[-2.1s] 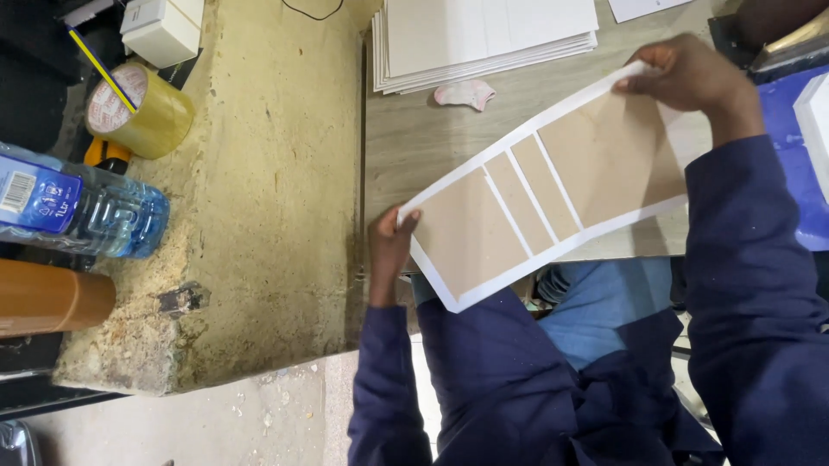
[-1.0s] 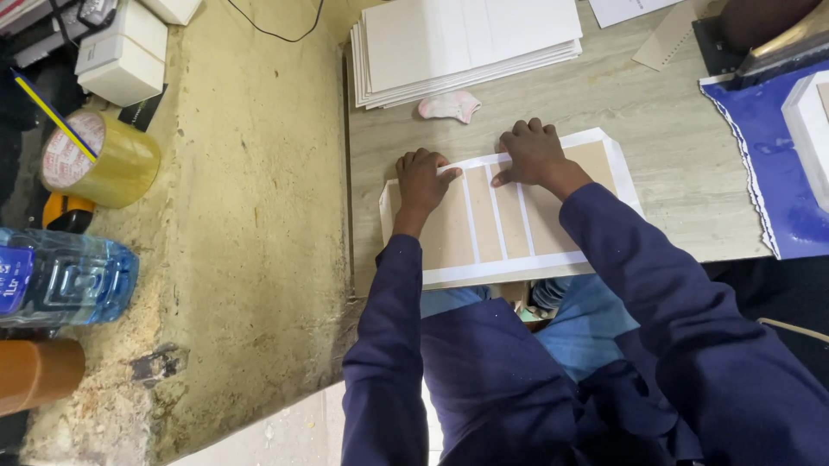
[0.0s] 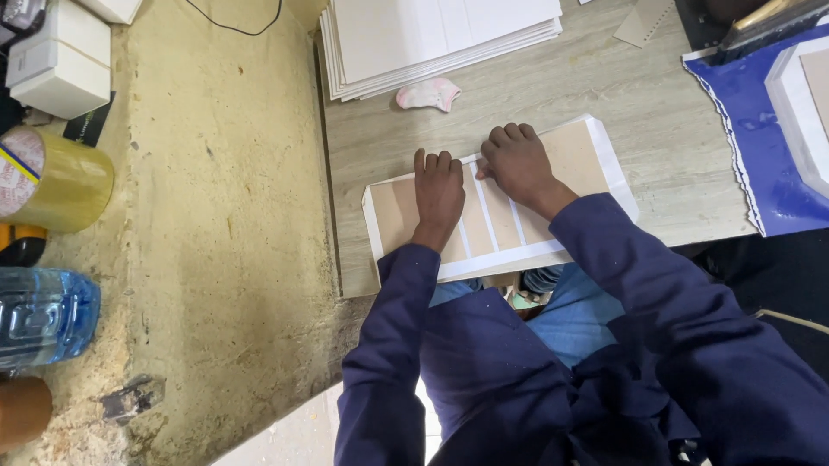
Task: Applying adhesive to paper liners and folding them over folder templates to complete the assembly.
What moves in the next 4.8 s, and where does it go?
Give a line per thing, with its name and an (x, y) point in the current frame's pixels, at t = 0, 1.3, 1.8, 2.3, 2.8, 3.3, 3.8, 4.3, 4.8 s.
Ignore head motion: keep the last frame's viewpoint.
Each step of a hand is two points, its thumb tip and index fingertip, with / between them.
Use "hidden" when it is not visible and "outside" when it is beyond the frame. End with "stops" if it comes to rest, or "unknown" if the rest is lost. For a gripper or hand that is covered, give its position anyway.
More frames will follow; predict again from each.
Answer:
small pink and white sock cloth: (427, 95) (427, 95) (427, 95) (427, 95) (427, 95) (427, 95) (427, 95) (417, 138) (544, 116)
left hand: (455, 169)/(455, 171) (487, 171)/(493, 159) (468, 188)/(461, 160) (449, 188)/(447, 177) (433, 190)/(411, 170) (419, 192)/(417, 186) (420, 193)/(409, 173) (413, 192)/(412, 180) (411, 191)/(411, 184)
right hand: (480, 171)/(491, 157) (498, 162)/(503, 133) (493, 167)/(505, 156) (494, 163)/(508, 137) (492, 164)/(511, 153) (501, 161)/(546, 125) (514, 165)/(531, 160) (431, 146)/(420, 139) (575, 121)/(563, 127)

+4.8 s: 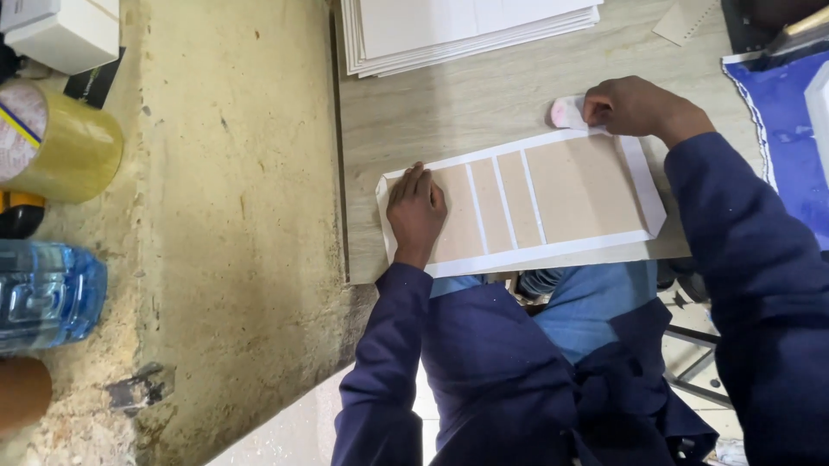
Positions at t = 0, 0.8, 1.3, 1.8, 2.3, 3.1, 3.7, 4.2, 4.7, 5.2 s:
cardboard folder template with white paper liner: (518, 202) (516, 200) (517, 200) (489, 257) (502, 240) (502, 243) stops
small pink and white sock cloth: (571, 113) (517, 132) (581, 75) (569, 83) stops
left hand: (429, 182)/(429, 174) (422, 186)/(423, 184) (492, 310)/(497, 328) (407, 215)/(393, 201) (431, 166)/(435, 166) (426, 142)/(427, 138) (429, 142)/(430, 137) (422, 146)/(423, 141) (421, 146)/(426, 154) (434, 139)/(431, 150)
right hand: (605, 120)/(591, 126) (539, 143)/(540, 141) (551, 122)/(536, 92) (538, 240)/(557, 233) (562, 122)/(552, 119) (542, 120)/(539, 117) (555, 116)/(547, 119) (543, 121)/(544, 132) stops

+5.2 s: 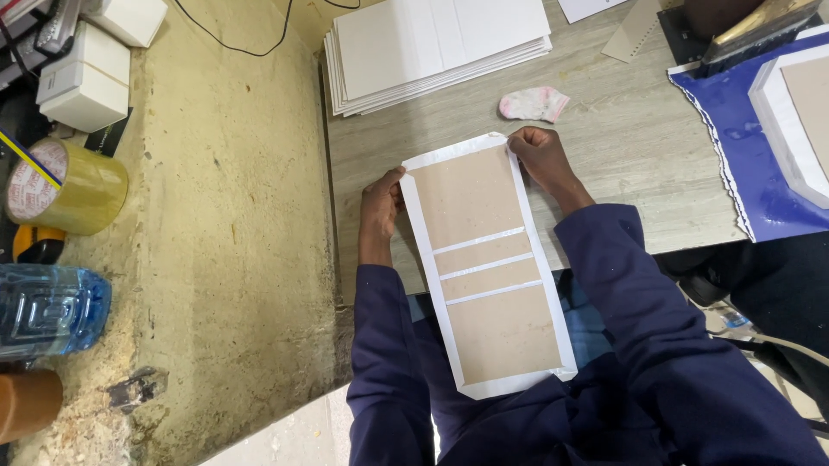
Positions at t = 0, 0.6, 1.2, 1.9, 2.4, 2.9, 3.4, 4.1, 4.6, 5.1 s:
small pink and white sock cloth: (534, 105) (534, 105) (534, 105) (534, 105) (534, 105) (534, 105) (474, 142) (497, 147) (411, 171) (409, 155)
left hand: (407, 164)/(406, 175) (405, 180)/(405, 174) (415, 189)/(415, 186) (418, 196)/(419, 185) (421, 197)/(418, 184) (436, 199)/(439, 178) (435, 197)/(438, 182) (431, 196)/(438, 184) (433, 199)/(439, 190) (411, 202)/(423, 199)
right hand: (512, 143)/(511, 150) (500, 147)/(495, 145) (423, 193)/(430, 175) (437, 193)/(436, 191) (432, 193)/(456, 164) (447, 189)/(461, 167) (473, 145)/(477, 143) (502, 151)/(501, 153) (417, 177)/(417, 180) (413, 156)/(413, 156)

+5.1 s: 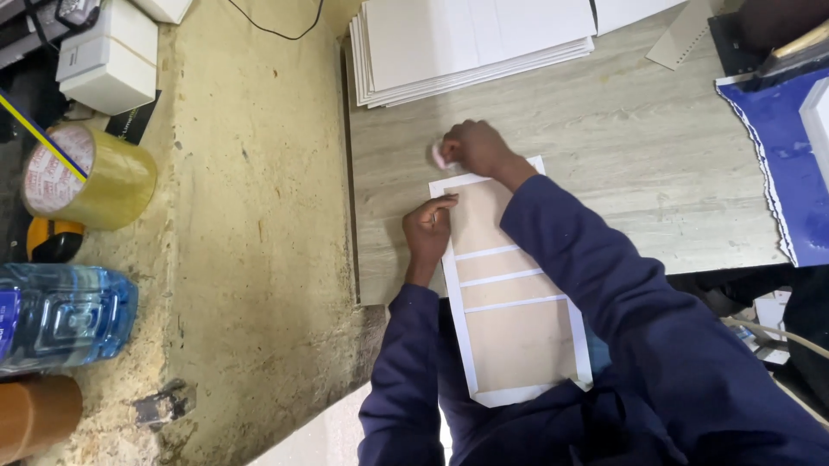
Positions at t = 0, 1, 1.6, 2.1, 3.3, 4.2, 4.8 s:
small pink and white sock cloth: (440, 155) (480, 101) stops
left hand: (442, 206)/(457, 204) (412, 206)/(418, 199) (408, 193)/(419, 181) (419, 173)/(428, 176) (418, 182)/(416, 173) (416, 191)/(426, 199) (410, 184)/(418, 184)
right hand: (444, 156)/(444, 156) (500, 303)/(502, 282) (540, 182)/(539, 169) (536, 140)/(532, 140) (537, 144)/(530, 149) (531, 150)/(530, 159) (532, 152)/(529, 159)

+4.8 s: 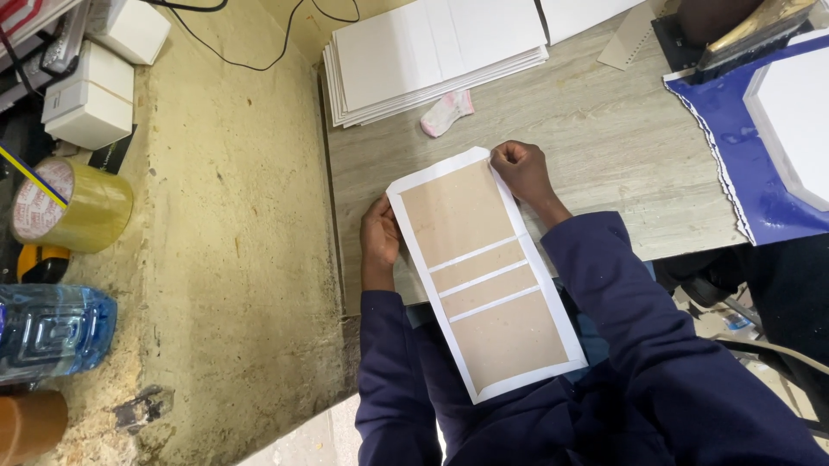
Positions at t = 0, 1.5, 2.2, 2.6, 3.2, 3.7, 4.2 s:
small pink and white sock cloth: (447, 113) (447, 113) (447, 113) (447, 113) (447, 113) (447, 113) (426, 169)
left hand: (385, 195)/(393, 194) (418, 195)/(417, 191) (433, 218)/(428, 204) (439, 219)/(440, 199) (438, 214)/(441, 202) stops
right hand: (495, 155)/(493, 162) (506, 180)/(494, 167) (449, 220)/(452, 204) (454, 214)/(456, 187) (456, 209)/(482, 178) (463, 204)/(480, 187) (431, 184)/(415, 177)

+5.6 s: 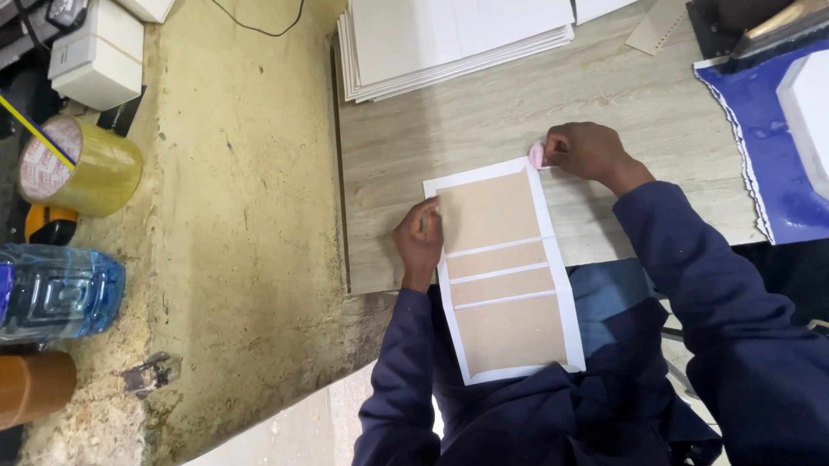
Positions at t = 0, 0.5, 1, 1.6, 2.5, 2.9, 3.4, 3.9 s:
cardboard folder template with white paper liner: (499, 272) (499, 267) (476, 242) (510, 202) (495, 186) stops
small pink and white sock cloth: (539, 155) (559, 148) (561, 150) (608, 126) (515, 210) (485, 133) (522, 225) (489, 142)
left hand: (433, 213)/(438, 203) (450, 290)/(453, 300) (445, 227)/(450, 212) (515, 246)/(534, 206) (462, 199)/(438, 176) (460, 201)/(438, 178) (453, 197)/(427, 178) (453, 198)/(428, 180)
right hand: (549, 158)/(552, 156) (566, 147)/(573, 151) (567, 152)/(575, 153) (611, 141)/(612, 138) (523, 213)/(519, 214) (495, 132)/(491, 131) (539, 230)/(531, 230) (498, 141)/(493, 144)

